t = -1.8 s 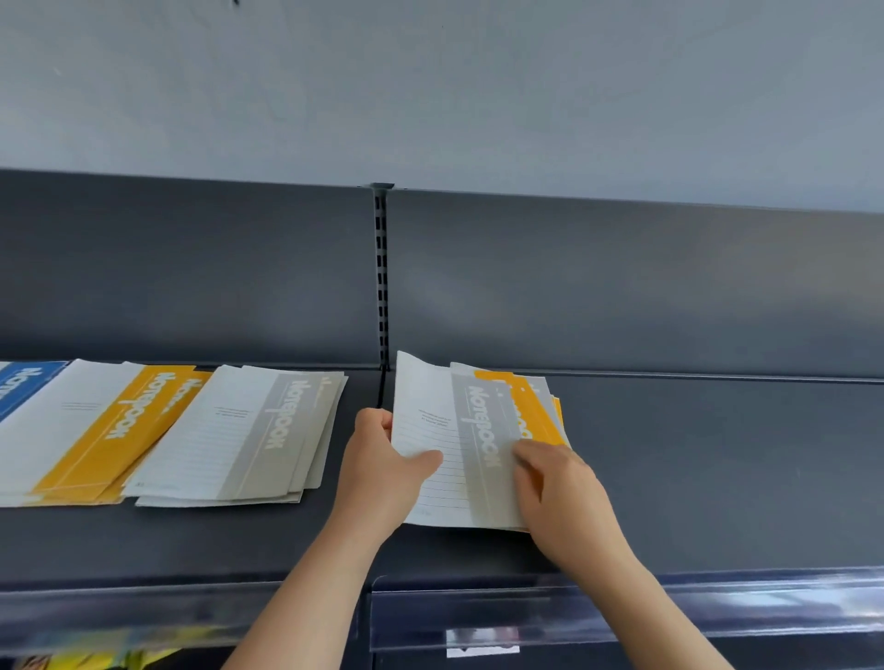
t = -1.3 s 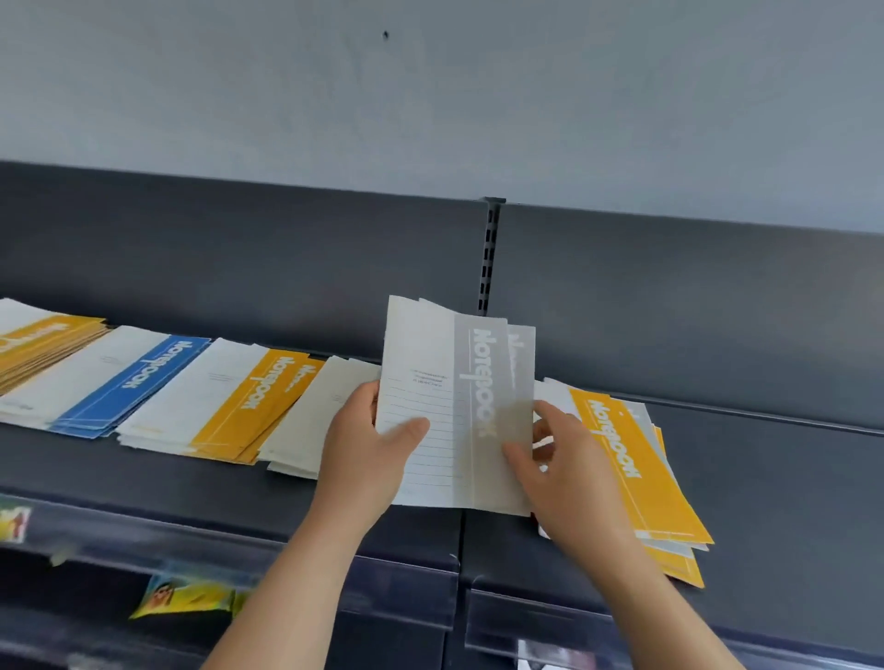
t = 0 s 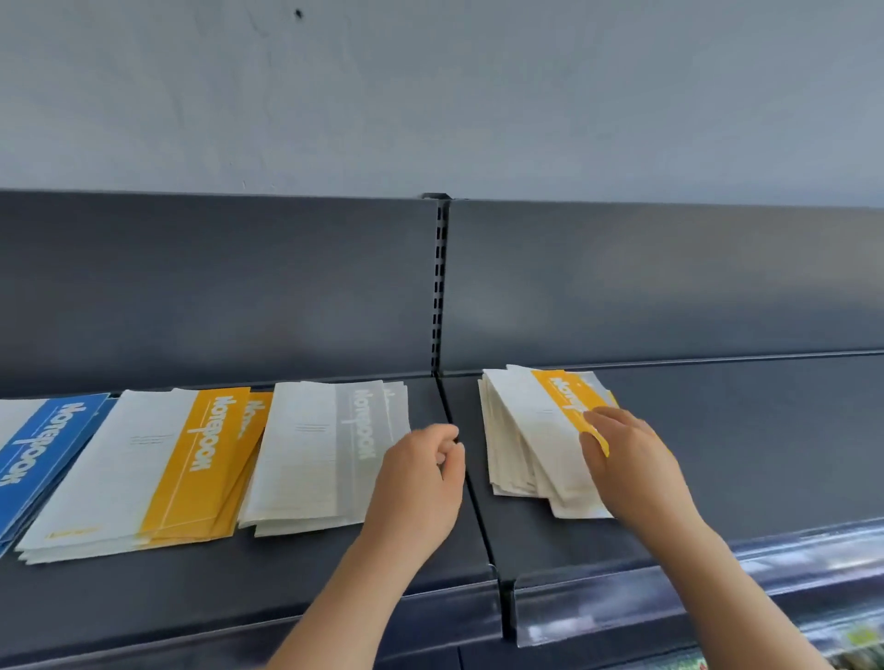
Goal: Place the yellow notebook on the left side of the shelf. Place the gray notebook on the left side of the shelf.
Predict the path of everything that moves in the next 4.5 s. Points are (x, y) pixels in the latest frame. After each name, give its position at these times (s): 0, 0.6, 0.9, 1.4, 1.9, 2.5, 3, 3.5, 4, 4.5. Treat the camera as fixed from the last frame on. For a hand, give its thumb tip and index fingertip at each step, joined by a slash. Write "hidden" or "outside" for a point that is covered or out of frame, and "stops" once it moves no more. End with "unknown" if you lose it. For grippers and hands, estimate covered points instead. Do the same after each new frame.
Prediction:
yellow and white notebooks: (564, 426) (542, 436) (539, 442) (468, 426) (209, 464) outside outside outside outside outside
left hand: (455, 438)/(466, 430) (499, 439)/(488, 430) (522, 453)/(507, 436) (445, 441)/(440, 422) (68, 509)/(88, 473) outside outside outside outside (107, 494)/(143, 449)
right hand: (590, 432)/(584, 424) (640, 448)/(633, 469) (624, 452)/(614, 468) (537, 433)/(548, 401) (238, 448)/(243, 419) outside outside outside outside (265, 530)/(299, 493)

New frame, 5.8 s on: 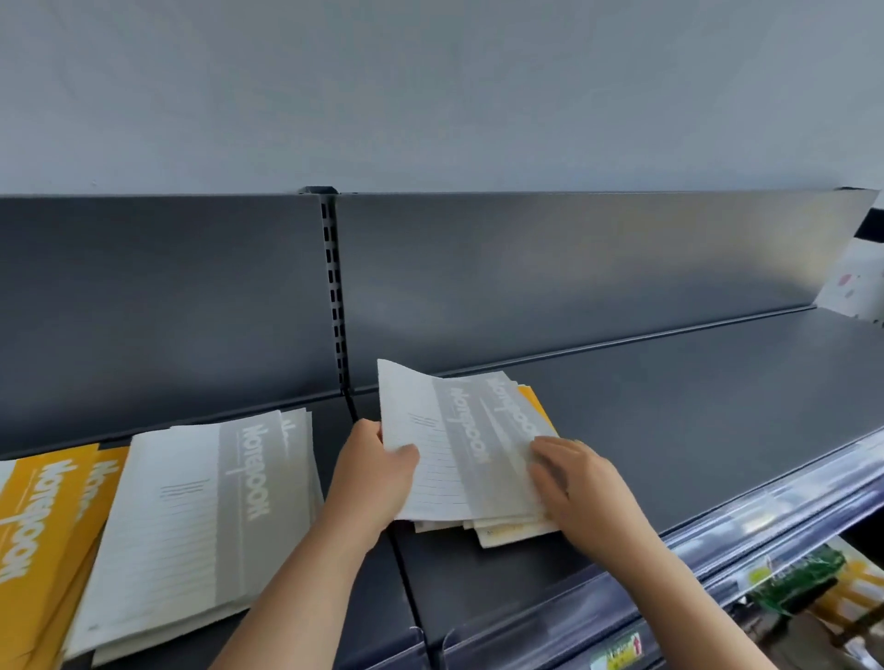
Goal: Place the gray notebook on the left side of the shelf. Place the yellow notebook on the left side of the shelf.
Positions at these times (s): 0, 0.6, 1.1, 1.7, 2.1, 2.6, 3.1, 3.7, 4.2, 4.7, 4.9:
gray and white notebooks: (459, 445) (459, 448) (358, 450) (210, 514) (206, 523) stops
gray and white notebooks: hidden (511, 427) (511, 427) (511, 427) (511, 427) (457, 450) (436, 454) (431, 458) (421, 455) (427, 440) (422, 451)
yellow and white notebooks: (535, 403) (535, 403) (535, 403) (535, 403) (535, 403) (535, 403) (521, 429) (519, 437) (516, 440) (529, 430) (522, 443)
left hand: (408, 443)/(403, 432) (443, 469)/(428, 438) (327, 473)/(304, 442) (123, 536)/(115, 490) (214, 493)/(216, 449) (455, 480)/(444, 480) (440, 488)/(410, 470) (431, 495)/(402, 472) (420, 495)/(400, 470) (437, 486)/(413, 457) (427, 498)/(402, 471)
right hand: (536, 464)/(538, 474) (545, 473)/(550, 491) (434, 467)/(430, 421) (275, 519)/(301, 511) (408, 475)/(412, 452) (530, 500)/(535, 510) (543, 483)/(526, 492) (540, 478)/(512, 485) (549, 469)/(551, 489) (531, 472)/(542, 499) (539, 469)/(551, 492)

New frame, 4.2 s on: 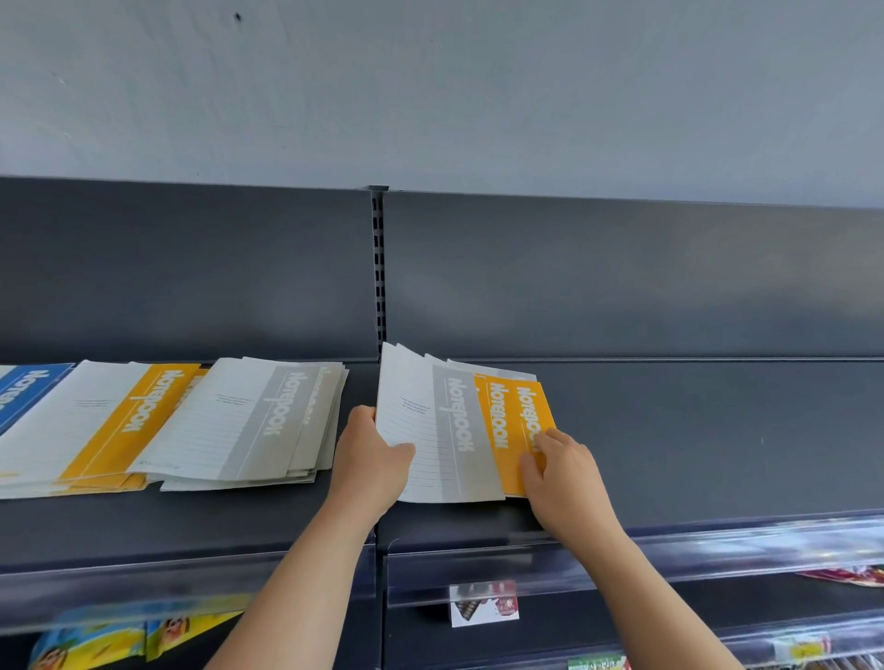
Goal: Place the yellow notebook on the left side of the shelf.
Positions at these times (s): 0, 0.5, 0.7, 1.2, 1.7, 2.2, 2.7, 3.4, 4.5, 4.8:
gray and white notebooks: (438, 428) (444, 415) (439, 424) (432, 437) (406, 401) (216, 400) (38, 412) (128, 418) outside outside
yellow and white notebooks: (511, 421) (519, 410) (511, 422) (502, 433) (484, 404) (294, 385) (95, 401) (175, 411) (124, 407) (124, 407)
left hand: (405, 440)/(393, 417) (418, 434)/(401, 405) (408, 442)/(392, 416) (404, 458)/(389, 432) (376, 429)/(354, 398) (137, 442)/(112, 412) outside outside/(6, 405) outside outside
right hand: (531, 448)/(531, 468) (510, 445)/(514, 470) (521, 446)/(528, 469) (521, 458)/(524, 480) (484, 419)/(494, 409) (279, 404)/(285, 366) (52, 419)/(75, 386) (138, 414)/(157, 416) outside outside

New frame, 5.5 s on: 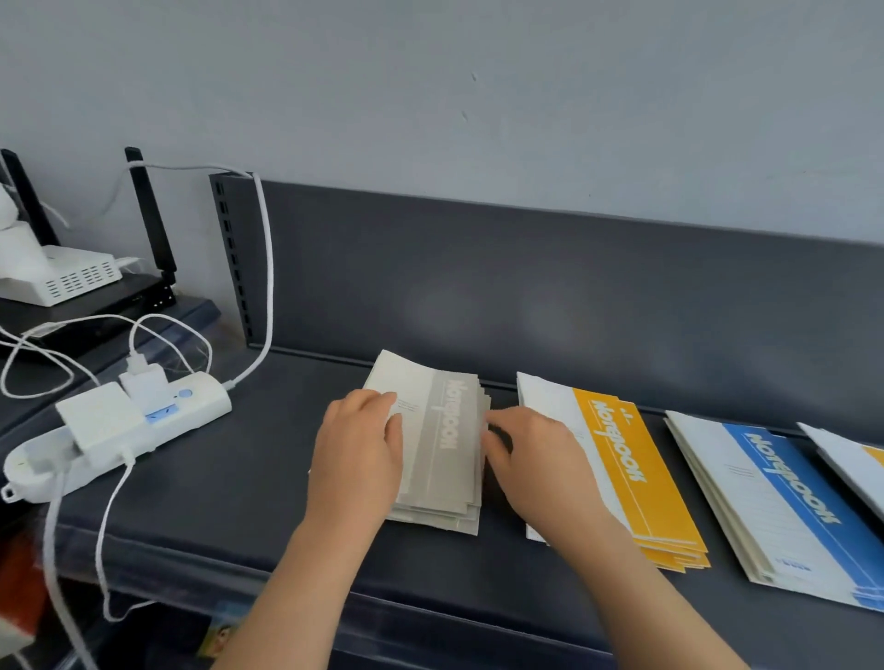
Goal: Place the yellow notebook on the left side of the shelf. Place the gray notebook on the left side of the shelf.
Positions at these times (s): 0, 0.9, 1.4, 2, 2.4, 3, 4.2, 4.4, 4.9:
left hand: (394, 413)/(391, 391) outside outside outside outside outside outside outside outside
right hand: (487, 424)/(484, 426) outside outside outside outside outside outside outside outside

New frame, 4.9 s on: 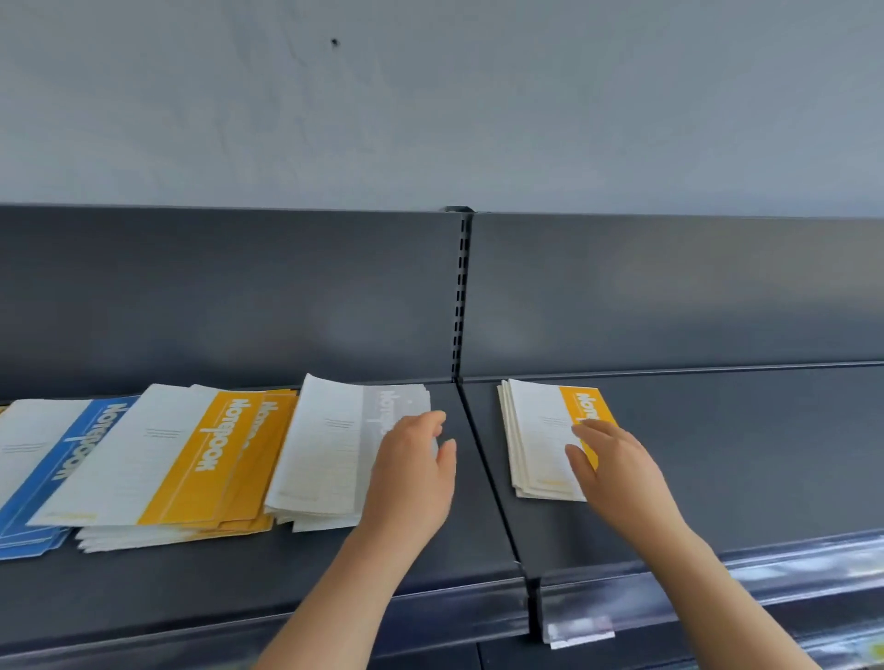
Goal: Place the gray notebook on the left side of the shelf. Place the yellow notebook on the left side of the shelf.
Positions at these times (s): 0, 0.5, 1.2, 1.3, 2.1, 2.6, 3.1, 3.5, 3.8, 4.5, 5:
yellow and white notebooks: (559, 432) (548, 440) (532, 441) (534, 441) (510, 415) (428, 391) (202, 429) (181, 432) (208, 453) (188, 456) (188, 456)
gray and white notebooks: hidden hidden hidden hidden (572, 430) (572, 430) (572, 430) (572, 430) (572, 430) (572, 430) (551, 437)
left hand: (447, 433)/(444, 404) (526, 447)/(515, 459) (517, 450)/(503, 441) (517, 449)/(504, 438) (493, 434)/(484, 426) (396, 425)/(390, 403) (115, 472)/(113, 440) (73, 462)/(82, 425) (120, 466)/(124, 439) (258, 420)/(270, 397) (508, 457)/(500, 454)
right hand: (571, 443)/(573, 425) (581, 472)/(565, 455) (605, 459)/(586, 449) (613, 458)/(600, 462) (617, 461)/(604, 480) (500, 427)/(489, 415) (239, 451)/(258, 418) (179, 462)/(197, 462) (215, 462)/(218, 486) (353, 421)/(375, 401) (585, 464)/(598, 483)

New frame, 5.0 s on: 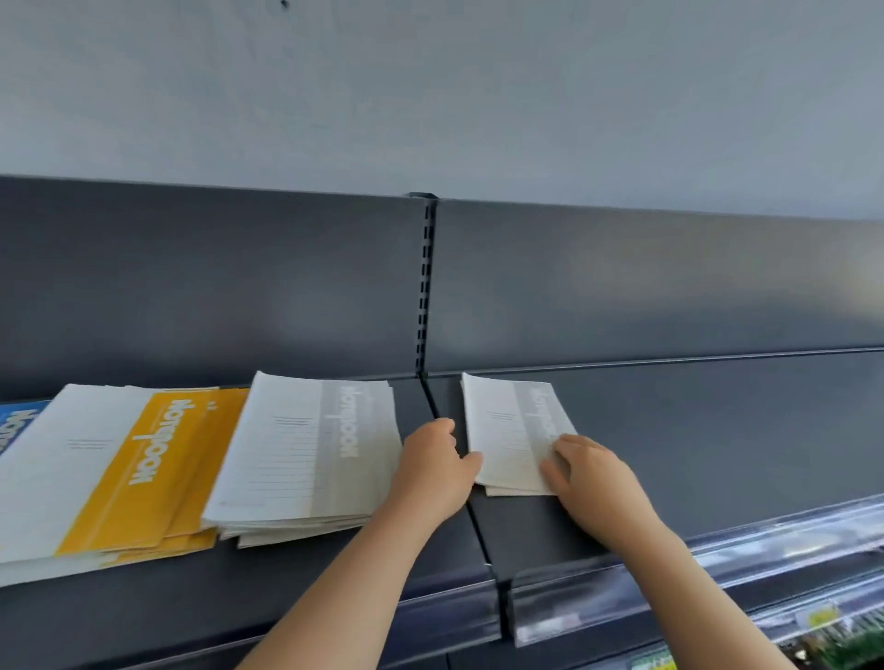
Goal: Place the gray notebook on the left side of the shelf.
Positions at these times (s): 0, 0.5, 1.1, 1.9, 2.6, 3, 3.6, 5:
gray and white notebooks: (517, 431) (489, 440) (490, 444) (490, 446) (336, 405) outside outside outside
left hand: (476, 453)/(468, 450) (441, 442)/(437, 430) (481, 458)/(454, 440) (466, 457)/(455, 428) (285, 430)/(279, 400) outside outside outside
right hand: (553, 457)/(565, 476) (586, 463)/(588, 477) (583, 468)/(581, 481) (574, 466)/(573, 476) (405, 416)/(389, 408) (63, 469)/(57, 431) outside outside

